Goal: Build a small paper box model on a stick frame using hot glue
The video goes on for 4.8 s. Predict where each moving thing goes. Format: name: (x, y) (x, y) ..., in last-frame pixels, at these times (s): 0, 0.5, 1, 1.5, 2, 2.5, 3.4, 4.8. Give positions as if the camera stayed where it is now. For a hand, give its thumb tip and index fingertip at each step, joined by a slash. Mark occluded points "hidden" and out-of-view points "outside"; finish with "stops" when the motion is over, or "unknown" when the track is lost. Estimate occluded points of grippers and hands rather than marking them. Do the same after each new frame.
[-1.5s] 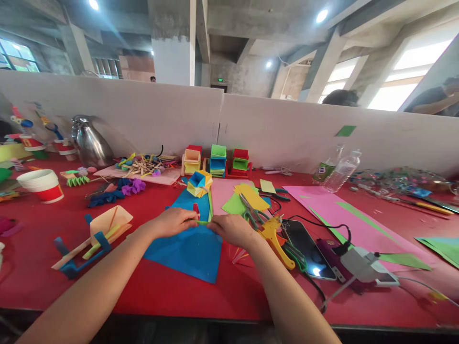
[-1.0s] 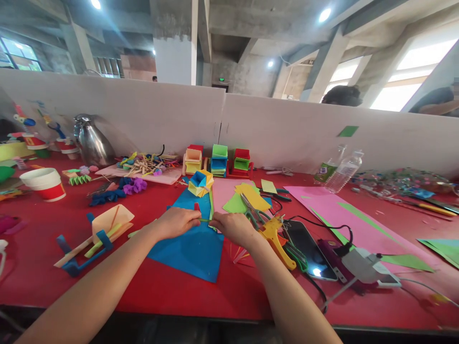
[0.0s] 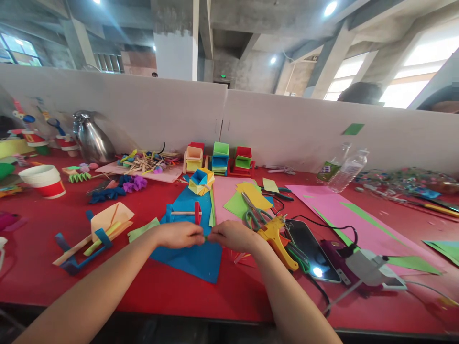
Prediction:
green paper sheet: (206, 238) (205, 219) (232, 192) (203, 203) (206, 246) (199, 244) (198, 242) (193, 239)
left hand: (205, 234)/(200, 243) (191, 211)/(185, 217) (191, 205)/(190, 213) (204, 201)/(212, 199) (216, 217)/(220, 226) (214, 212)/(215, 224) (215, 213)/(212, 220) (208, 231)/(209, 225)
right hand: (209, 237)/(216, 245) (217, 219)/(221, 229) (236, 195)/(228, 202) (209, 207)/(210, 221) (215, 204)/(211, 209) (215, 207)/(212, 204) (216, 205)/(218, 212) (236, 207)/(235, 211)

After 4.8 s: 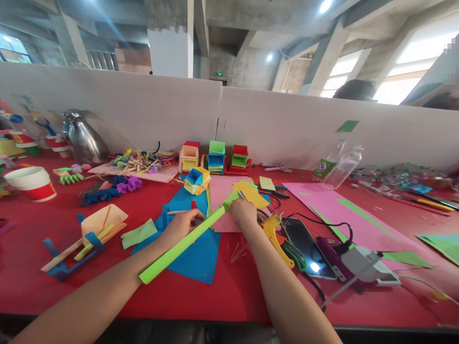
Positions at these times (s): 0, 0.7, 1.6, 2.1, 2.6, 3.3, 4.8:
green paper sheet: (189, 239) (197, 242) (190, 213) (202, 242) (198, 255) (202, 267) (206, 254)
left hand: (204, 231)/(205, 225) (209, 224)/(204, 224) (190, 195)/(191, 195) (205, 211)/(203, 212) (207, 222)/(201, 220) (209, 223)/(205, 217) (215, 205)/(210, 205)
right hand: (233, 206)/(232, 210) (236, 191)/(235, 193) (184, 252)/(189, 253) (214, 204)/(219, 202) (218, 210)/(218, 204) (218, 210)/(219, 215) (220, 205)/(221, 212)

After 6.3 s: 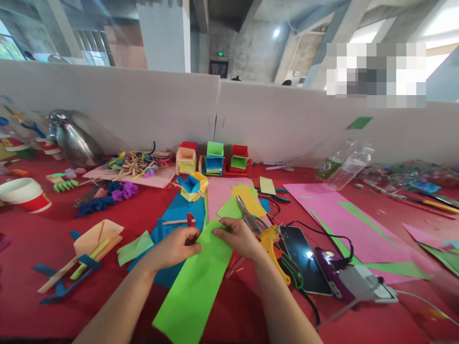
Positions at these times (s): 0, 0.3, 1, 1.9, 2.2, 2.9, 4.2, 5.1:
green paper sheet: (196, 284) (188, 291) (180, 282) (173, 277) (176, 271) (174, 276) stops
left hand: (203, 248)/(196, 250) (192, 269)/(184, 277) (160, 266)/(152, 279) (176, 309)/(185, 282) (171, 284)/(179, 283) (170, 295)/(171, 301) (166, 299)/(180, 296) (145, 297)/(142, 304)
right hand: (214, 231)/(216, 234) (211, 241)/(214, 242) (213, 256)/(215, 250) (208, 267)/(207, 263) (209, 263)/(208, 258) (197, 290)/(195, 295) (202, 283)/(205, 291) (200, 284)/(205, 292)

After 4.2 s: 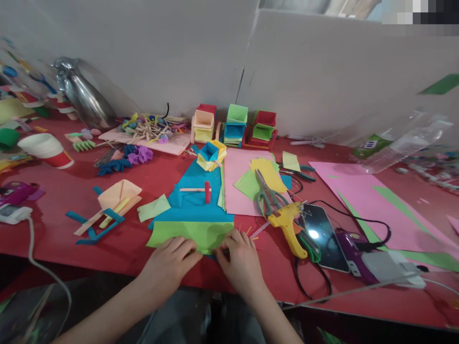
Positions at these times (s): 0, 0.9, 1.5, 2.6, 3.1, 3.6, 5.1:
left hand: (186, 255)/(199, 254) (167, 251)/(164, 256) (199, 261)/(208, 257) (196, 253)/(199, 254) (193, 253)/(195, 254) (186, 243)/(180, 251) (162, 243)/(167, 248)
right hand: (219, 247)/(222, 253) (217, 247)/(221, 254) (218, 247)/(221, 253) (225, 248)/(224, 247) (216, 252)/(215, 255) (221, 244)/(222, 250) (227, 242)/(233, 248)

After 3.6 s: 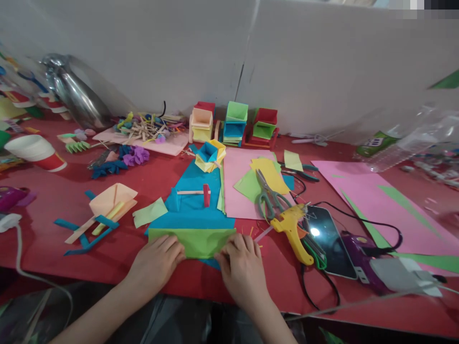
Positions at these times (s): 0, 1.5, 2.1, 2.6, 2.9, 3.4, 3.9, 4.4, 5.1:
left hand: (183, 250)/(178, 258) (158, 251)/(164, 256) (154, 250)/(166, 255) (173, 260)/(171, 260) (173, 255)/(171, 257) (169, 247)/(168, 252) (169, 248)/(173, 253) (175, 250)/(174, 254) (162, 247)/(174, 247)
right hand: (221, 251)/(222, 257) (227, 248)/(234, 255) (221, 261)/(213, 260) (218, 259)/(215, 262) (217, 258)/(216, 260) (219, 247)/(219, 253) (218, 248)/(220, 250) (224, 252)/(221, 253) (224, 243)/(222, 249)

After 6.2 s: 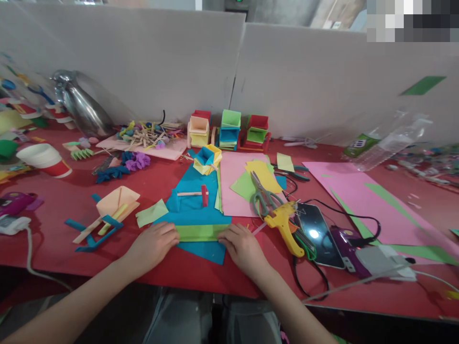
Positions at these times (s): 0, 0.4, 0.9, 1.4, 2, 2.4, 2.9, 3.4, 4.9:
left hand: (177, 238)/(177, 244) (174, 234)/(176, 240) (178, 241)/(176, 239) (173, 238)/(174, 239) (170, 239)/(174, 239) (166, 239)/(172, 237) (167, 238)/(172, 237) (165, 234)/(170, 236) (173, 230)/(172, 232)
right hand: (222, 238)/(219, 241) (223, 232)/(221, 234) (222, 238)/(221, 238) (223, 232)/(221, 237) (224, 232)/(221, 237) (225, 231)/(223, 235) (225, 230)/(225, 232) (226, 228)/(225, 231) (220, 226)/(218, 229)

